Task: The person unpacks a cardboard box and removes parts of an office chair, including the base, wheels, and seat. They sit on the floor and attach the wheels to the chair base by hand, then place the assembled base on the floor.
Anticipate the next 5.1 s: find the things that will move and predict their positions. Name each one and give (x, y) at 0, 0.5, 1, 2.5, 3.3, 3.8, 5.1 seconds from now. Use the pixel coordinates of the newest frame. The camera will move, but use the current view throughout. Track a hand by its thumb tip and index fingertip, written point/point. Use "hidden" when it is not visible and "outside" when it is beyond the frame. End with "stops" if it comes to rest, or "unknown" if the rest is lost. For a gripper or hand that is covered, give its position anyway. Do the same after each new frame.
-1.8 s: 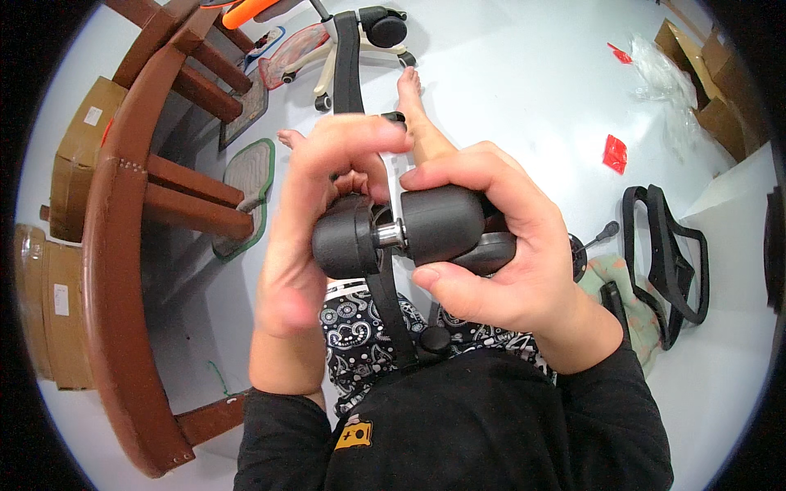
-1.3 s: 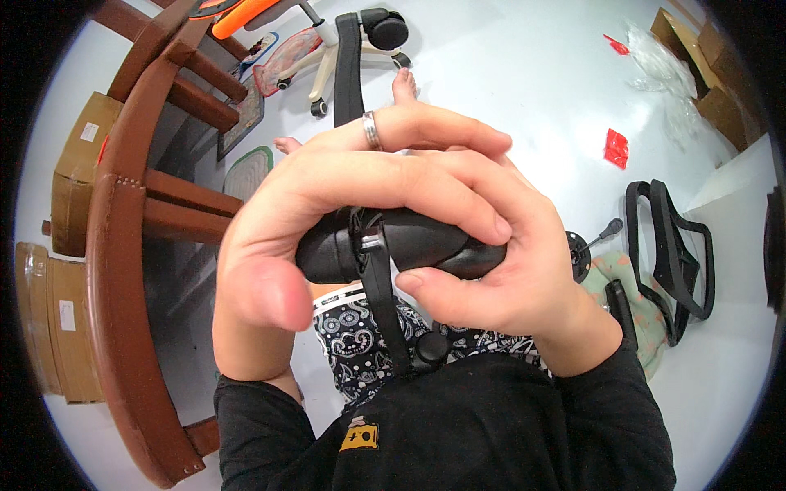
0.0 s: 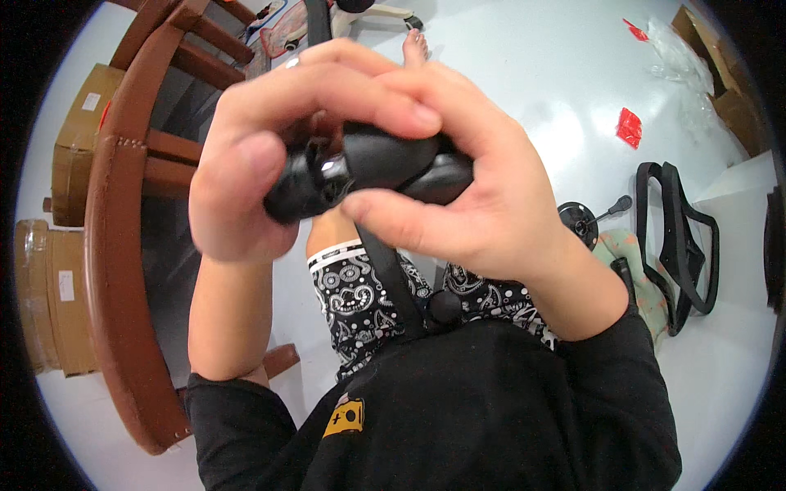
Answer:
black caster wheel: (405, 164) (429, 240) (466, 223) (467, 169) (433, 249) (402, 218) hidden
black five-star chair base: (350, 211) (340, 131) (341, 112) (351, 111) (386, 119) (377, 115) (446, 71)
left hand: (222, 172)/(393, 126) (224, 442)/(520, 138) (294, 455)/(484, 115) (276, 313)/(329, 150) (391, 145)/(366, 124) (396, 154)/(369, 125) (348, 165)/(338, 159)
right hand: (369, 211)/(360, 109) (558, 139)/(436, 90) (559, 133)/(446, 43) (392, 204)/(455, 4) (471, 40)/(488, 3) (543, 127)/(550, 107) (507, 222)/(524, 188)

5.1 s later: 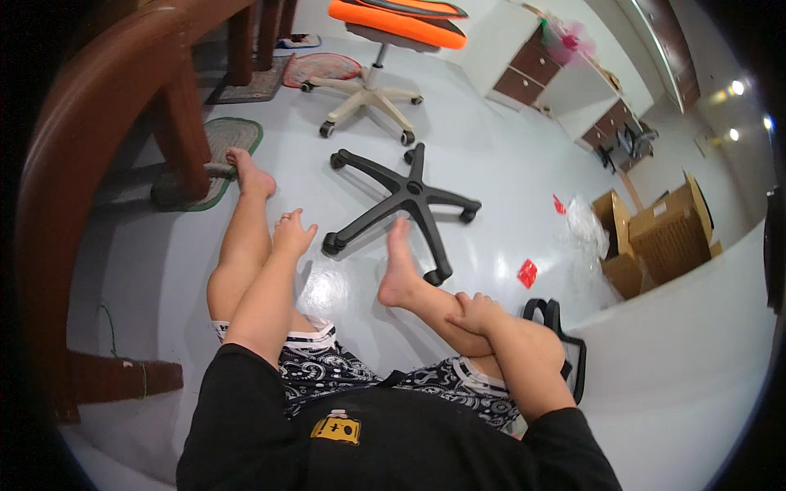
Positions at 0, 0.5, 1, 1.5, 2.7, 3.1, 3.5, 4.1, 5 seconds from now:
black five-star chair base: (414, 190) (414, 190) (414, 190) (413, 211) (410, 213) (408, 212) (406, 211) (399, 209) (577, 174)
black gas lift cylinder: (527, 378) (527, 378) (507, 395) (508, 398) (425, 182) (415, 178) (415, 175) (420, 158) (595, 164)
left hand: (309, 223)/(300, 213) (283, 258)/(284, 256) (358, 238)/(347, 216) (369, 271)/(357, 257) (374, 284)/(370, 256) (385, 267)/(373, 247) (381, 266)/(370, 248) (381, 269)/(368, 252) (306, 214)/(297, 212)
right hand: (443, 320)/(457, 299) (368, 322)/(370, 308) (508, 401)/(505, 409) (525, 407)/(509, 406) (430, 201)/(440, 182) (420, 201)/(420, 172) (409, 185)/(426, 175) (404, 187)/(430, 183) (414, 270)/(432, 254)

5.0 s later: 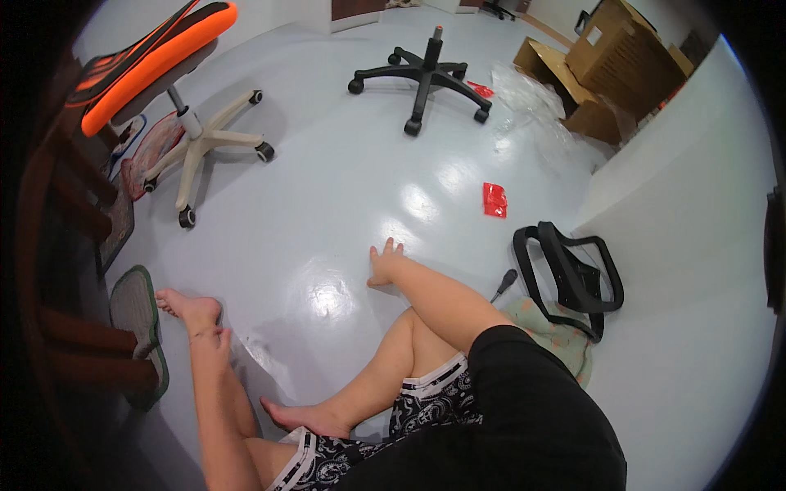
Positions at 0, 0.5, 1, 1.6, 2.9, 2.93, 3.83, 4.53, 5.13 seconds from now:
black loop armrest: (581, 268) (581, 268) (581, 268) (581, 268) (581, 268) (581, 268) (574, 251) (497, 217) (490, 234)
left hand: (225, 334)/(219, 334) (198, 359)/(189, 355) (196, 361)/(190, 358) (189, 370)/(195, 367) (204, 342)/(199, 341) (204, 338)/(197, 335) (192, 377)/(188, 375) (205, 375)/(195, 372) (162, 200)/(153, 188)
right hand: (366, 283)/(375, 249) (362, 278)/(374, 246) (361, 280)/(373, 246) (359, 287)/(367, 246) (388, 272)/(389, 243) (388, 271)/(387, 244) (546, 272)/(563, 250) (497, 263)/(495, 234) (454, 300)/(453, 284)

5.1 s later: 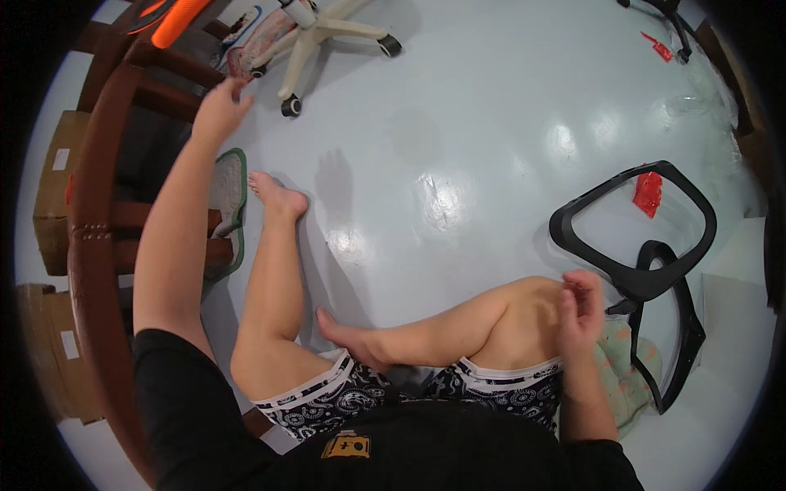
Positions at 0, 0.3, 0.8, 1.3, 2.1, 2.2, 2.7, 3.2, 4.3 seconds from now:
swivel chair with cream base and grey seat: (301, 15) (301, 15) (272, 95) (275, 85) (293, 44) (292, 55) (319, 56) (307, 57) (307, 57)
orange and black mesh backrest: (172, 17) hidden hidden hidden (160, 18) (154, 31) outside outside (150, 43)
left hand: (249, 98)/(241, 86) (294, 118)/(282, 109) (286, 121)/(285, 110) (289, 105)/(275, 116) (327, 162)/(306, 168) (329, 181)/(304, 182) (193, 88)/(149, 70) unknown
right hand: (559, 298)/(567, 279) (496, 321)/(492, 301) (504, 311)/(496, 295) (506, 324)/(496, 311) (504, 315)/(498, 306) (503, 315)/(498, 308) (529, 325)/(525, 318) (525, 326)/(521, 318) (512, 308)/(507, 296)

